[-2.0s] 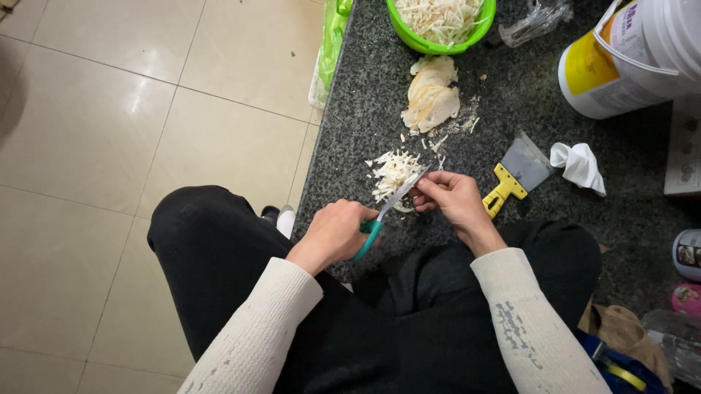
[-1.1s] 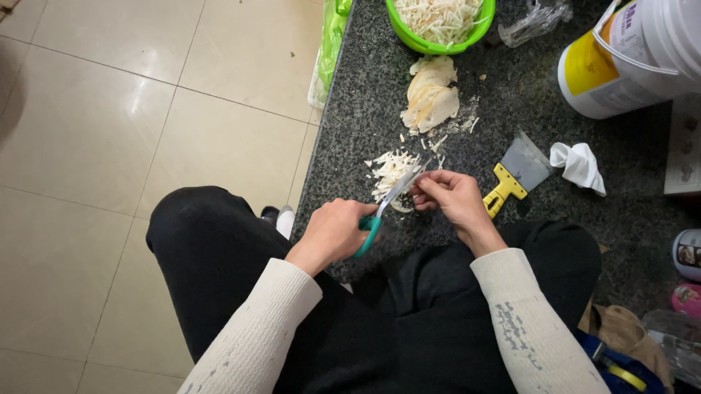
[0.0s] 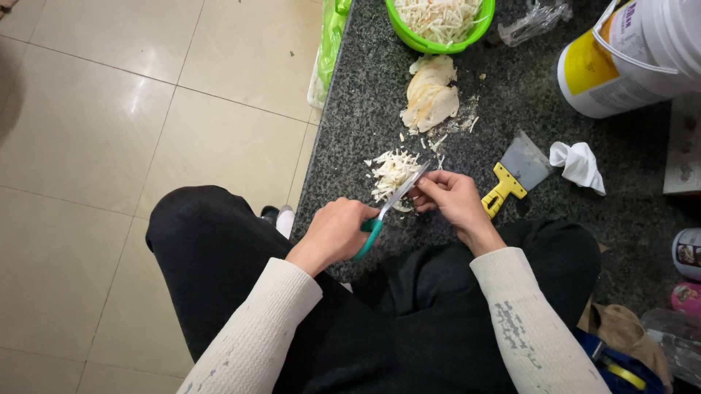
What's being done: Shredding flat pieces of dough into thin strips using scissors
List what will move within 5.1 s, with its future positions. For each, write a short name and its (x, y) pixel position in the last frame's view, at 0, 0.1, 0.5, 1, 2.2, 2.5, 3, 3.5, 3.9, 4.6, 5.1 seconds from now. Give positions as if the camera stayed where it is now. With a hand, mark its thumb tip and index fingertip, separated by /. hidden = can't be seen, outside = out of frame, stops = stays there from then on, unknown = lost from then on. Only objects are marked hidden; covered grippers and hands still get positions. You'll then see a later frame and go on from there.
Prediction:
teal-handled scissors: (383, 210) (384, 208) (391, 203) (381, 190) (381, 177) (379, 175) (381, 185) stops
small dough scrap: (416, 183) (417, 181) (429, 169) hidden hidden hidden hidden hidden hidden hidden hidden
large flat dough slice with dark spots: (436, 109) (436, 109) (436, 109) (436, 109) (439, 104) (457, 112) (467, 117) (466, 125) (473, 121) (473, 123) (494, 122)
left hand: (381, 238)/(371, 232) (379, 236)/(376, 224) (390, 237)/(385, 215) (386, 227)/(380, 201) (376, 204)/(379, 183) (375, 205)/(377, 183) (376, 217)/(379, 199) stops
right hand: (420, 180)/(418, 182) (424, 179)/(418, 181) (435, 172)/(430, 172) (450, 155)/(447, 150) (450, 120)/(459, 80) (458, 123)/(465, 116) (475, 128)/(473, 115) (478, 124)/(473, 120) (486, 120)/(475, 114) (491, 120)/(479, 110) (511, 120)/(509, 114)

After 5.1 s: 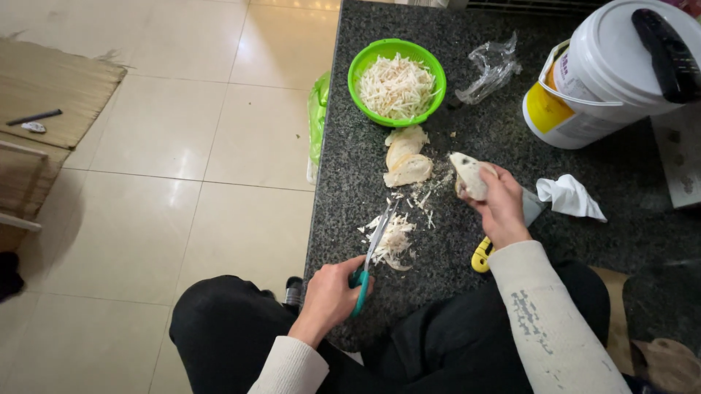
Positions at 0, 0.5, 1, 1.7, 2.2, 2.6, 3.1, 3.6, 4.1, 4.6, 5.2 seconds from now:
teal-handled scissors: (369, 255) (368, 252) (368, 256) (369, 257) (372, 260) (380, 264) (382, 268) (379, 267) (378, 267) stops
large flat dough slice with dark spots: (469, 176) (457, 204) (422, 171) stops
small thin dough slice: hidden hidden (465, 188) (459, 185) (423, 213) (420, 215) (426, 210) (412, 223) (405, 232) stops
left hand: (368, 284)/(368, 264) (366, 282)/(365, 261) (366, 285)/(367, 266) (367, 285)/(368, 266) (381, 293)/(376, 276) (382, 299)/(382, 283) (386, 303)/(385, 291) (386, 299)/(378, 294) (382, 298)/(370, 296) (380, 297)/(370, 295) (380, 291)/(375, 275)
right hand: (483, 172)/(482, 167) (466, 198)/(468, 190) (471, 175)/(476, 167) (464, 191)/(463, 187) (424, 220)/(426, 218) (421, 222)/(422, 220) (432, 212)/(430, 212) (415, 226)/(413, 230) (408, 232)/(404, 236) stops

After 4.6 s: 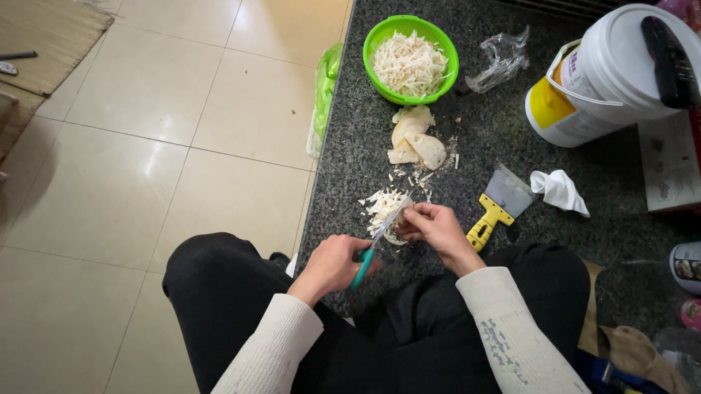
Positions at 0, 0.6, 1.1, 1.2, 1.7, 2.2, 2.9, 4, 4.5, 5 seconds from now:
left hand: (378, 268)/(366, 266) (379, 261)/(373, 247) (377, 268)/(371, 254) (376, 268)/(372, 254) (378, 266)/(374, 256) (380, 267)/(372, 250) (380, 267)/(371, 260) (378, 267)/(373, 252) (376, 263)/(370, 250) (373, 264)/(369, 256)

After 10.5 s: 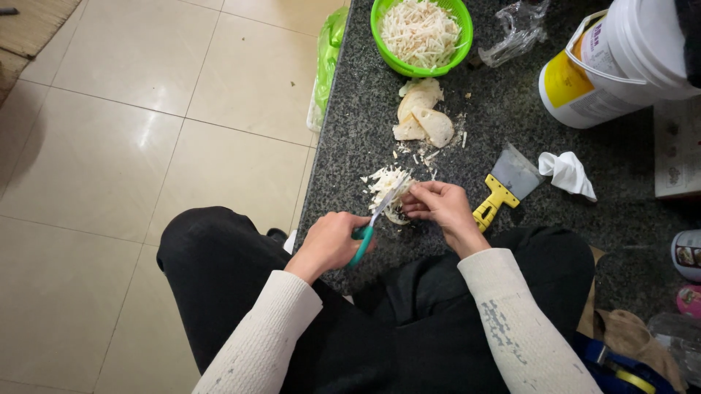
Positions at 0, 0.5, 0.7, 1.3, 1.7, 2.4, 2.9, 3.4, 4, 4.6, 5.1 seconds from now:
teal-handled scissors: (375, 217) (376, 222) (376, 222) (377, 222) (378, 220) (384, 223) (383, 224) (378, 207) (381, 203) (379, 206) (378, 210)
large flat dough slice with dark spots: (435, 126) (435, 126) (435, 126) (435, 126) (435, 126) (435, 126) (435, 126) (435, 126) (438, 125) (440, 175) (444, 183)
small thin dough slice: (407, 187) (407, 187) (408, 187) (408, 187) (412, 188) (412, 184) (419, 179) hidden hidden hidden hidden
left hand: (378, 244)/(372, 230) (378, 248)/(373, 238) (377, 249)/(372, 241) (377, 247)/(374, 238) (379, 248)/(372, 244) (387, 253)/(383, 247) (385, 251)/(384, 248) (383, 237)/(384, 219) (388, 229)/(387, 214) (384, 237)/(384, 221) (383, 239)/(379, 232)
right hand: (412, 188)/(411, 191) (413, 187)/(412, 188) (412, 187)/(411, 188) (412, 188)/(411, 191) (417, 187)/(418, 185) (411, 185)/(418, 181) (423, 177)/(422, 182) (459, 145)/(473, 133) (433, 141)/(446, 125) (432, 181)/(431, 176) (437, 174)/(438, 180)

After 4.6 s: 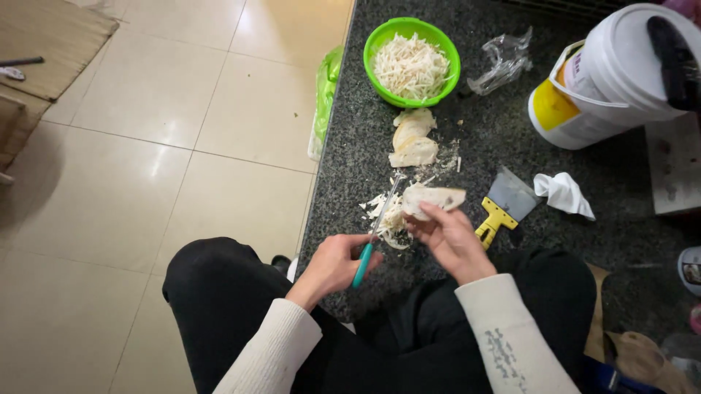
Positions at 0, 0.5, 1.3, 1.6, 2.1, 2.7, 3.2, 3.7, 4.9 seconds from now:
teal-handled scissors: (373, 232) (374, 236) (372, 233) (374, 237) stops
large flat dough slice with dark spots: (432, 200) (437, 208) (417, 215) (412, 227) (421, 228) (419, 233) (418, 236) (420, 243) (415, 236)
left hand: (379, 262)/(379, 246) (379, 265)/(375, 257) (376, 259)/(374, 249) (379, 261)/(374, 252) (378, 267)/(372, 251) (376, 269)/(370, 253) (374, 270)/(369, 254) (371, 276)/(369, 264) (377, 270)/(370, 254)
right hand: (425, 206)/(424, 201) (430, 200)/(432, 204) (410, 212)/(416, 195) (407, 210)/(410, 206) (409, 210)/(413, 204) (402, 219)/(405, 216) (403, 219)/(407, 218) (403, 224)/(407, 228) (401, 219)/(405, 219)

